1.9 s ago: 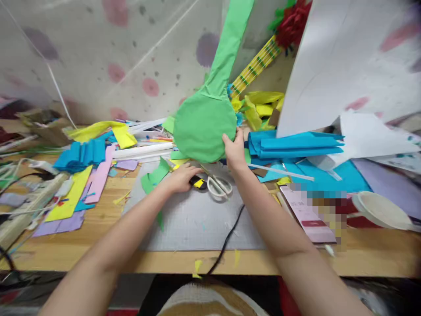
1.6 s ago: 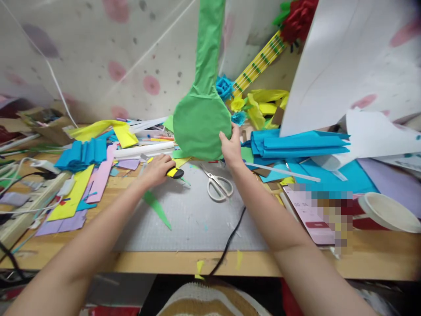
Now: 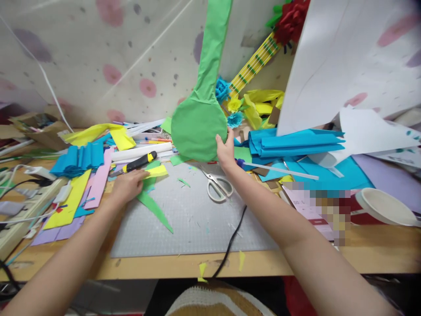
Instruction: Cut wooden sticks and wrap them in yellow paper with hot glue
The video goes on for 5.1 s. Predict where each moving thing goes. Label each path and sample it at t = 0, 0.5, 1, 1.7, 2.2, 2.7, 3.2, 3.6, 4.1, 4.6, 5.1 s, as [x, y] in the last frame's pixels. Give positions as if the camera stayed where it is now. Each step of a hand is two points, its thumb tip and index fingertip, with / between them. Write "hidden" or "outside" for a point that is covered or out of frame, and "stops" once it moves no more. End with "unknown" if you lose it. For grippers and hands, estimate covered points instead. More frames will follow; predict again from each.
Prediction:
green paper banjo-shaped piece: [199, 121] [196, 126] [198, 126] [186, 134] [107, 140] [86, 147] [87, 147] [90, 146] [88, 148] [72, 150] [85, 149]
pointed green paper scrap: [146, 197] [148, 211] [108, 220] [123, 194] stops
small yellow paper scrap: [156, 172] [142, 178] [135, 176] [129, 178] stops
short green paper strip: [176, 160] [176, 160] [176, 160] [179, 154] [181, 150] [152, 147] stops
long green paper strip: [243, 155] [243, 155] [243, 155] [243, 155] [243, 155] [243, 155] [214, 145] [216, 144] [226, 146] [215, 151] [215, 151]
bunch of wooden sticks: hidden hidden hidden hidden hidden hidden [185, 145] [183, 148] [184, 139] [172, 176] [175, 183]
left hand: [140, 181]/[149, 174] [159, 191]/[159, 176] [137, 178]/[141, 170] [154, 146]/[152, 145] [88, 164]/[95, 160] [80, 178]/[78, 177] [81, 177]/[76, 176] [83, 175]/[78, 175] [78, 177]/[76, 175] [65, 184]/[63, 182] [75, 178]/[75, 175]
right hand: [217, 136]/[224, 125] [213, 134]/[218, 124] [213, 135]/[223, 121] [202, 140]/[212, 129] [190, 160]/[190, 157] [186, 156]/[182, 153] [193, 148]/[191, 144] [190, 149]/[190, 147] [196, 143]/[195, 143] [186, 175]/[188, 175] [186, 151]/[182, 151]

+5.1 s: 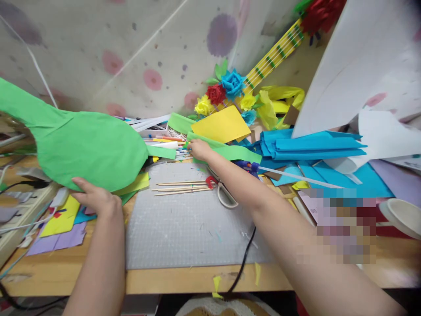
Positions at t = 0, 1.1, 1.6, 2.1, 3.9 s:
green paper banjo-shaped piece: [84, 147] [76, 146] [92, 142] hidden [187, 125]
single wooden stick: hidden [197, 134] [181, 176] hidden [183, 175]
right hand: [193, 150]/[188, 150] [213, 130]/[212, 131] [204, 176]/[204, 176] [209, 182]/[209, 176] [215, 186]/[212, 175]

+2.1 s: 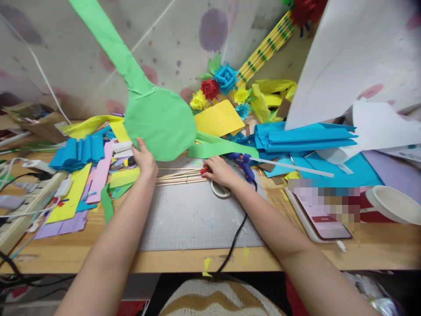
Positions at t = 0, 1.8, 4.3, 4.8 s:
folded yellow paper sheet: [95, 124] [95, 124] [129, 148] [142, 153]
red paper scraps: [205, 172] hidden [145, 208] [145, 208]
white-handled scissors: [220, 188] [217, 183] [229, 179] [229, 179]
right hand: [203, 174]/[204, 168] [209, 178]/[206, 168] [163, 162]/[163, 165] [175, 159]/[174, 148]

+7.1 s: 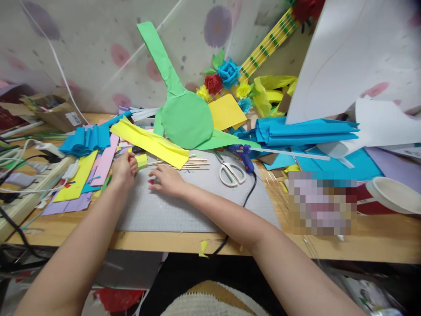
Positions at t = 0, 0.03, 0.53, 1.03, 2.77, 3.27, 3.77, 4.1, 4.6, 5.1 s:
folded yellow paper sheet: [150, 142] [150, 142] [150, 142] [150, 142] [174, 144] [180, 153] [180, 153] [179, 152] [181, 157] [176, 158]
red paper scraps: [152, 182] [151, 182] hidden hidden hidden hidden [75, 182] stops
right hand: [148, 185]/[149, 177] [149, 187]/[150, 179] [156, 171]/[157, 170] [162, 170]/[158, 166] [208, 152]/[204, 150] [217, 161]/[213, 159] [221, 163]/[215, 155] [219, 163]/[215, 153] [212, 175]/[211, 164] [213, 190]/[208, 180]

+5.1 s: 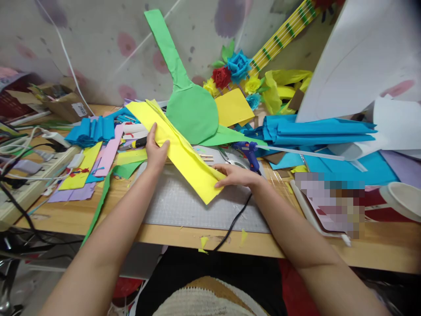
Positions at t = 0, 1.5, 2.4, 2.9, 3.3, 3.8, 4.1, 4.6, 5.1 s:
single wooden stick: hidden hidden [193, 154] [194, 165] [193, 175] [196, 179] [187, 177] [197, 174] [207, 146]
folded yellow paper sheet: [179, 152] [193, 163] [168, 165] [183, 161] [181, 161] [182, 161] [178, 151] [183, 153] [172, 146]
right hand: [215, 187]/[210, 176] [205, 170]/[205, 156] [210, 165]/[206, 165] [216, 181]/[216, 181] [216, 191]/[221, 194] [211, 187]/[218, 187] [211, 168]/[208, 166] [202, 176]/[204, 166] [215, 155]/[216, 156]

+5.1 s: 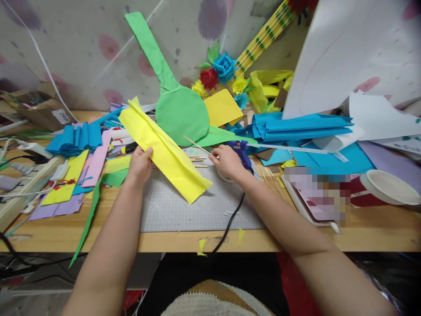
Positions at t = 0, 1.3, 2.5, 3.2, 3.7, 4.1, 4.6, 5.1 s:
single wooden stick: [200, 147] hidden [197, 169] [183, 179] [184, 184] [181, 180] [182, 181] [174, 183]
folded yellow paper sheet: [164, 150] [173, 155] [166, 156] [167, 152] [164, 150] [165, 161] [167, 162] [164, 165]
white-handled scissors: [225, 176] [225, 176] [225, 176] [225, 176] [225, 176] [225, 176] [225, 176] [220, 164]
left hand: [156, 148]/[154, 143] [179, 156]/[176, 153] [171, 158]/[166, 151] [171, 156]/[170, 153] [176, 157]/[172, 153] [168, 154]/[163, 149] [170, 154]/[169, 154] [168, 154]/[166, 151]
right hand: [208, 156]/[209, 157] [189, 162]/[194, 158] [221, 164]/[224, 159] [187, 187]/[192, 194] [186, 189]/[192, 187] [188, 194]/[189, 178] [189, 195]/[188, 181] [225, 165]/[227, 162]

